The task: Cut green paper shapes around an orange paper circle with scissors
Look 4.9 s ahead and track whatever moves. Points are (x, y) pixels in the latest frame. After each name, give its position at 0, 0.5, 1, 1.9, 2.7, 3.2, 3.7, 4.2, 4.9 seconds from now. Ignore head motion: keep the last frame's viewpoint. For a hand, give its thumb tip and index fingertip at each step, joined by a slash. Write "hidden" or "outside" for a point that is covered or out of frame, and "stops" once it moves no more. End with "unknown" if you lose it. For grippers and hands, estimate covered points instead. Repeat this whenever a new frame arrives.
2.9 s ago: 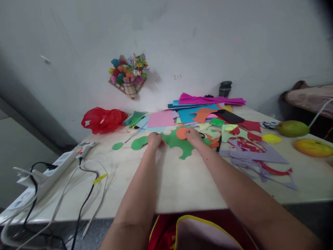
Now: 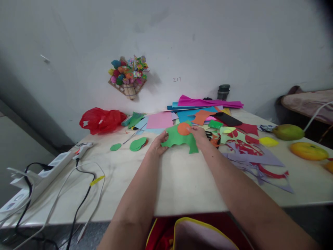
green paper sheet with cut edges: (178, 137) (178, 138) (175, 139) (178, 135) (181, 137) (179, 135) (178, 136) (174, 133) (170, 133)
orange paper circle: (184, 129) (182, 130) (181, 130) (174, 136) (177, 140) (177, 140) (177, 140) (176, 138) (179, 135)
left hand: (167, 132)/(172, 132) (176, 138)/(176, 138) (174, 137)/(175, 135) (173, 135)/(171, 137) (177, 137)/(171, 142) (176, 138)/(166, 143) (177, 137)/(169, 143) (175, 135)/(169, 139) (167, 130)/(169, 129)
right hand: (185, 125)/(190, 131) (184, 128)/(188, 132) (183, 129)/(185, 131) (185, 124)/(184, 128) (183, 129)/(185, 126) (181, 131)/(181, 130) (180, 136)/(180, 133) (178, 137)/(184, 139) (181, 134)/(185, 132)

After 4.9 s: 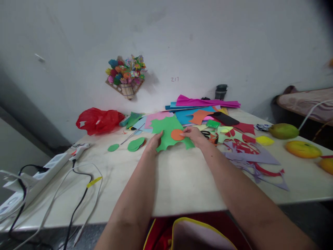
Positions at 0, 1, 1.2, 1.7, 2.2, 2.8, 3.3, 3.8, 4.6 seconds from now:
green paper sheet with cut edges: (169, 133) (169, 133) (170, 134) (172, 137) (172, 138) (173, 140) (173, 139) (172, 137) (167, 133)
orange paper circle: (177, 135) (177, 134) (177, 133) (177, 138) (177, 141) (178, 143) (180, 145) (180, 147) (180, 149)

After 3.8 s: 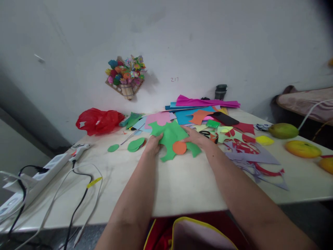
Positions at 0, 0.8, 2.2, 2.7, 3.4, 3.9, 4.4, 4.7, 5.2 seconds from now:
green paper sheet with cut edges: (172, 138) (167, 133) hidden (175, 119) (170, 125) (170, 123) (167, 132) stops
orange paper circle: (180, 147) (180, 149) (163, 140) (172, 132) (176, 131) (174, 134) stops
right hand: (180, 142)/(178, 127) (180, 151)/(182, 145) (165, 137)/(167, 139) (174, 129)/(177, 132) (178, 129)/(180, 131) (175, 131)/(178, 133) (175, 131)/(179, 132) (176, 130)/(179, 131) (174, 132)/(177, 133)

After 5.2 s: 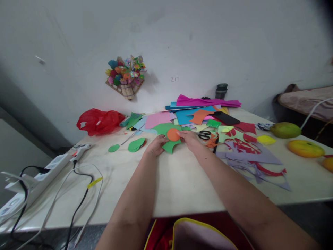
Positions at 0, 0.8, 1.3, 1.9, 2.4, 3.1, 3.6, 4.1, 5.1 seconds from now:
left hand: (170, 140)/(167, 138) (171, 134)/(168, 138) (171, 135)/(171, 136) (166, 132)/(170, 131) (170, 134)/(171, 136) (170, 134)/(168, 139) (170, 132)/(167, 137) unknown
right hand: (175, 132)/(177, 133) (183, 127)/(184, 128) (172, 133)/(181, 136) (173, 133)/(181, 136) unknown

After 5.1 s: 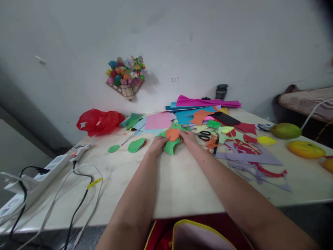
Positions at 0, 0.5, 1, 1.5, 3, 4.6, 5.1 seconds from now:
green paper sheet with cut edges: (171, 135) (172, 134) (170, 133) (170, 133) (171, 128) (165, 127) (164, 127)
black-handled scissors: (203, 135) (203, 135) (203, 135) (203, 135) (203, 135) (203, 135) (197, 134)
left hand: (173, 137)/(170, 140) (173, 137)/(169, 142) (172, 138)/(165, 142) (174, 138)/(173, 139) (170, 132)/(171, 129) (170, 132)/(166, 136) (169, 133)/(166, 135)
right hand: (176, 127)/(182, 136) (174, 132)/(182, 137) (176, 133)/(182, 137) (174, 132)/(178, 135) (172, 133)/(176, 130) (184, 129)/(182, 128) (203, 133)/(201, 130)

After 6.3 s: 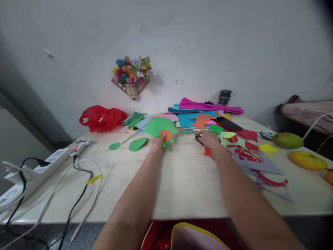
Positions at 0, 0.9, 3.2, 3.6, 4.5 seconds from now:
green paper sheet with cut edges: (160, 129) (155, 129) hidden hidden (172, 133)
orange paper circle: (166, 135) (162, 133) hidden hidden (167, 144)
black-handled scissors: (198, 138) (188, 140) (189, 144) (188, 143) (186, 145)
right hand: (196, 138)/(196, 136) (182, 141)/(189, 146) (185, 146)/(194, 146) (186, 148)/(192, 147) (183, 149)/(187, 148)

